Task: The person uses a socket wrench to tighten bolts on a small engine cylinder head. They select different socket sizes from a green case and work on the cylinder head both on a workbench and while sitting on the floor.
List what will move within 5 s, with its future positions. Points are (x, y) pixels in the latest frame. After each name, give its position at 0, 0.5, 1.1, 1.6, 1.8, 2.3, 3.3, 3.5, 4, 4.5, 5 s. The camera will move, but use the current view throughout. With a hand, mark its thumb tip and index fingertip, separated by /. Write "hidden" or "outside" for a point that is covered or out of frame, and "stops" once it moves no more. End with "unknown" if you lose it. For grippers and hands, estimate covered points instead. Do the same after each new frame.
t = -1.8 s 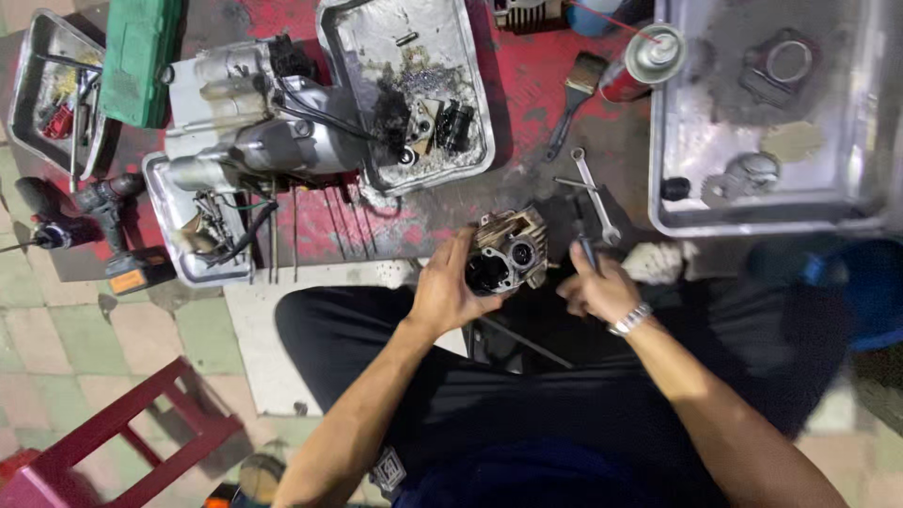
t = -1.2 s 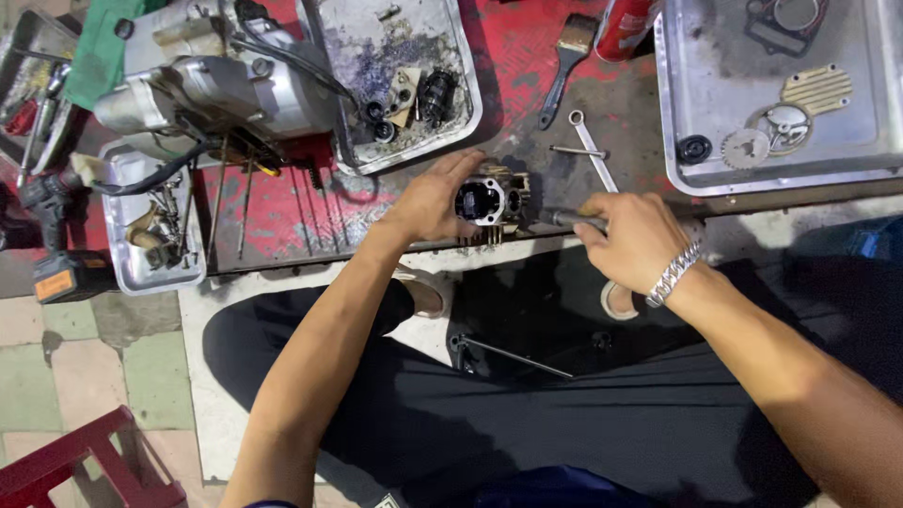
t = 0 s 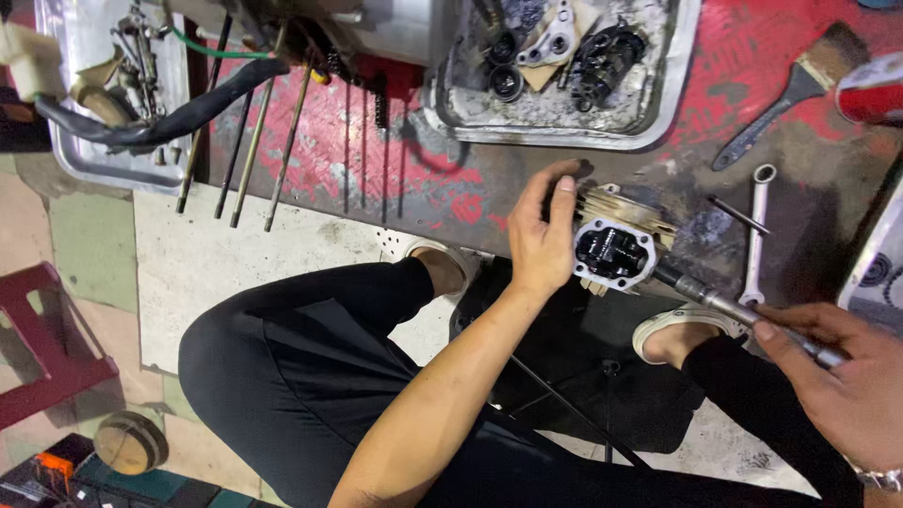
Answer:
small finned engine cylinder head: (618, 244) (615, 243) (617, 243) (616, 241) (617, 245) (614, 248) (614, 243) (617, 239) (600, 236) (613, 234) (615, 236)
steel socket extension tool with dark tip: (742, 313) (743, 312) (731, 304) (732, 312) (730, 311) (725, 309) (707, 288) (712, 293) (724, 323) (759, 347) (760, 355)
left hand: (566, 183)/(572, 168) (567, 182)/(573, 171) (578, 187)/(589, 184) (579, 183)/(589, 179) (578, 186)/(588, 181) (588, 192)/(602, 187) (585, 186)/(593, 185) (588, 192)/(596, 190) (557, 175)/(555, 159) (591, 186)/(591, 169) (599, 187)/(600, 169)
right hand: (760, 327)/(770, 319) (759, 329)/(774, 323) (747, 332)/(747, 304) (741, 324)/(754, 305) (740, 322)/(748, 304) (724, 319)/(735, 298) (714, 296)/(721, 283) (716, 306)/(727, 296) (772, 359)/(759, 332) (791, 377)/(770, 352) (781, 374)/(764, 345)

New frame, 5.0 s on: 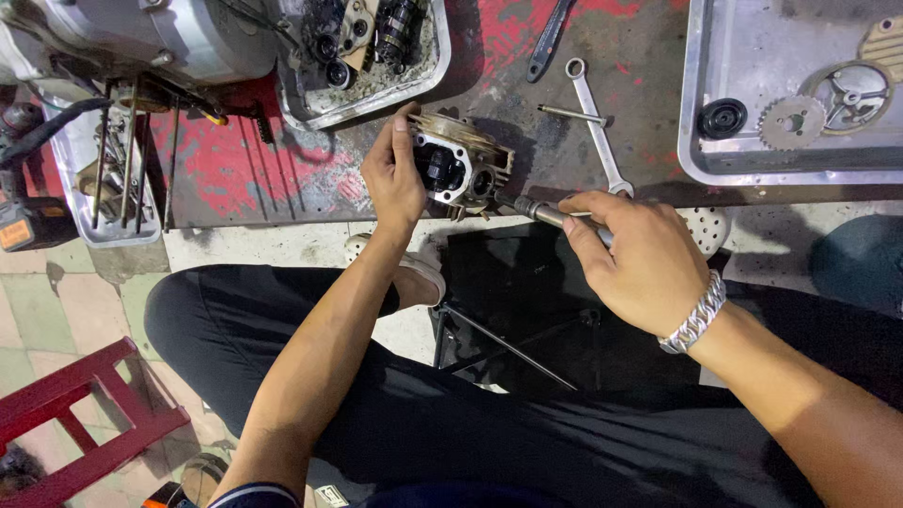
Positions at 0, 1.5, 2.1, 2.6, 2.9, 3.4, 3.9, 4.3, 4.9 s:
steel socket extension tool with dark tip: (553, 217) (557, 228) (517, 236) (542, 226) (521, 223) (513, 216) (526, 226) (533, 244) (549, 242)
short steel pin: (573, 114) (573, 114) (574, 113) (694, 83) (540, 71) (536, 65) (735, 35) (751, 53) (751, 53)
left hand: (400, 121)/(416, 110) (543, 252)/(532, 248) (501, 260)/(494, 266) (529, 243)/(525, 266) (515, 239)/(517, 269) (504, 235)/(507, 266) (520, 240)/(523, 271) (530, 257)/(524, 269) (524, 274)/(515, 242)
right hand: (568, 227)/(563, 209) (592, 164)/(585, 196) (595, 131)/(610, 116) (698, 102)/(695, 114) (560, 96)/(558, 94) (558, 88)/(556, 93) (744, 72)/(733, 73) (524, 236)/(535, 220) (574, 244)/(597, 237)

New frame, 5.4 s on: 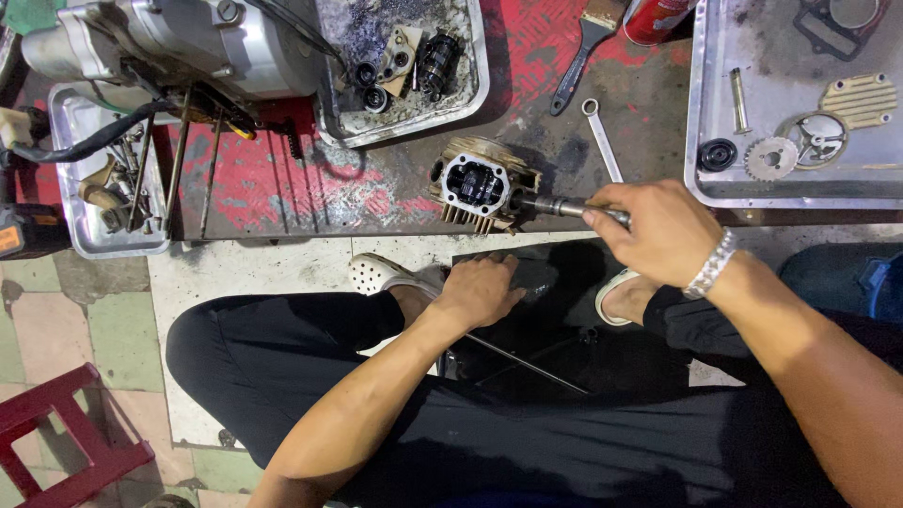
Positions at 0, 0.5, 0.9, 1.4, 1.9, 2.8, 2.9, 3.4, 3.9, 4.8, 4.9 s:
steel socket extension tool with dark tip: (570, 209) (559, 216) (558, 217) (564, 212) (580, 193) (610, 206) (609, 205) (572, 205) stops
left hand: (521, 295)/(509, 265) (527, 299)/(512, 273) (528, 299)/(514, 271) (494, 233)/(427, 142) (494, 234)/(430, 144) (495, 224)/(435, 141) (494, 225)/(436, 142) (494, 225)/(435, 140) (494, 227)/(439, 143) (441, 158)/(451, 145) (440, 153)/(453, 137)
right hand: (588, 220)/(592, 208) (568, 231)/(571, 211) (565, 227)/(568, 211) (569, 222)/(576, 204) (583, 191)/(596, 182) (625, 206)/(644, 207) (623, 207)/(643, 205) (581, 213)/(589, 197) (585, 204)/(591, 191) stops

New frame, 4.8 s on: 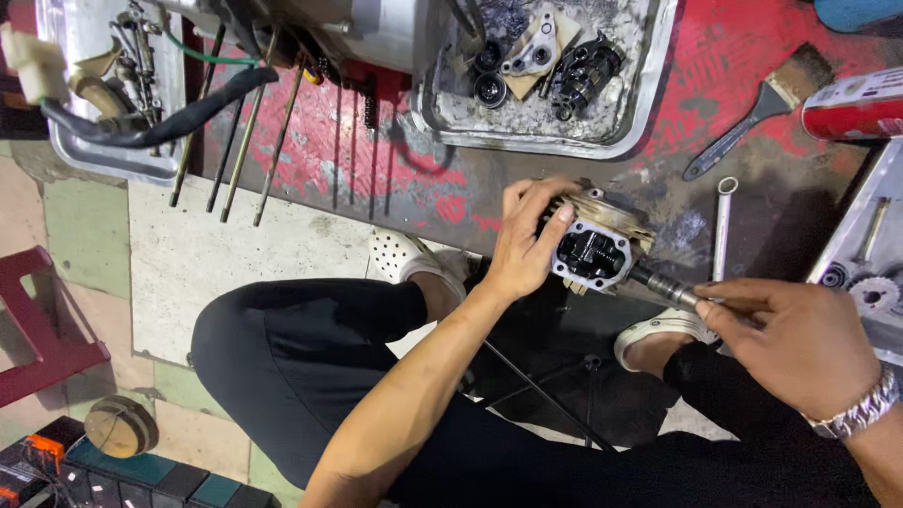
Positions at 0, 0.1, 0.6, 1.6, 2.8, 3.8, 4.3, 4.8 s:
small finned engine cylinder head: (597, 244) (600, 246) (593, 234) (592, 232) (599, 262) (605, 242) stops
steel socket extension tool with dark tip: (691, 299) (693, 302) (696, 318) (697, 349) (721, 346) (715, 371) (701, 363) (681, 355)
left hand: (568, 214)/(577, 193) (573, 211)/(584, 188) (573, 224)/(582, 182) (570, 218)/(578, 189) (575, 238)/(576, 191) (557, 233)/(529, 192) (533, 282)/(533, 269) (649, 346)/(668, 364)
right hand: (702, 311)/(708, 298) (700, 311)/(711, 300) (703, 332)/(713, 321) (713, 376)/(703, 344) (733, 373)/(736, 344) (729, 398)/(721, 367) (715, 389)/(708, 354) (691, 387)/(686, 348)

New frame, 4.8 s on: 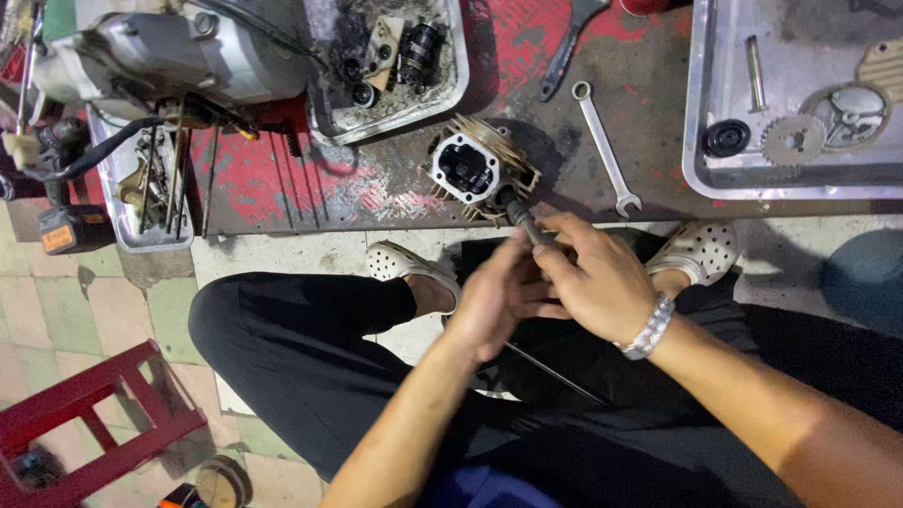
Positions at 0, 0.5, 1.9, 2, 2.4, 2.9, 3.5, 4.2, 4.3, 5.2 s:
small finned engine cylinder head: (478, 168) (467, 167) (495, 172) (507, 175) (487, 171) (483, 167) (484, 173) (490, 167) (489, 161) (483, 142)
steel socket extension tool with dark tip: (531, 229) (476, 244) (448, 254) (453, 258) (459, 243) (458, 247) (459, 254) (463, 237) (467, 241) (438, 224)
left hand: (513, 234)/(551, 252) (472, 262)/(486, 260) (456, 280)/(452, 271) (448, 277)/(448, 263) (457, 250)/(455, 248) (459, 254)/(454, 237) (458, 256)/(455, 246) (467, 245)/(460, 238) (468, 239)/(461, 230) (438, 226)/(440, 214)
right hand: (541, 252)/(542, 224) (497, 166)/(477, 123) (487, 122)/(505, 115) (491, 109)/(518, 108) (485, 100)/(493, 102) (482, 101)/(493, 96) (484, 109)/(492, 101) (501, 111)/(509, 106) (505, 96)/(506, 89) (493, 78)/(495, 68)

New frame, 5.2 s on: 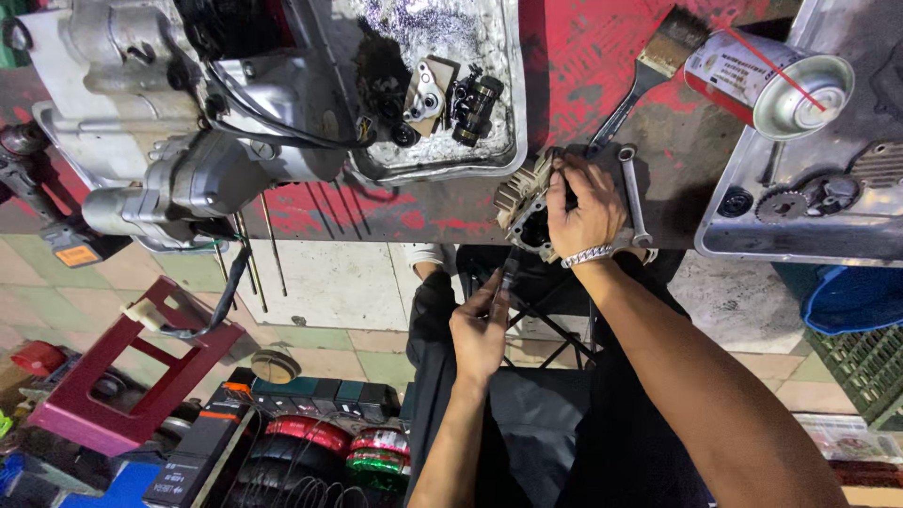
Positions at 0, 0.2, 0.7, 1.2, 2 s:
steel socket extension tool with dark tip: (501, 289) (502, 287) (501, 289) (507, 293) (483, 300)
left hand: (503, 296)/(498, 274) (505, 294)/(498, 270) (506, 295)/(500, 272) (515, 296)/(501, 274) (480, 319)/(480, 299)

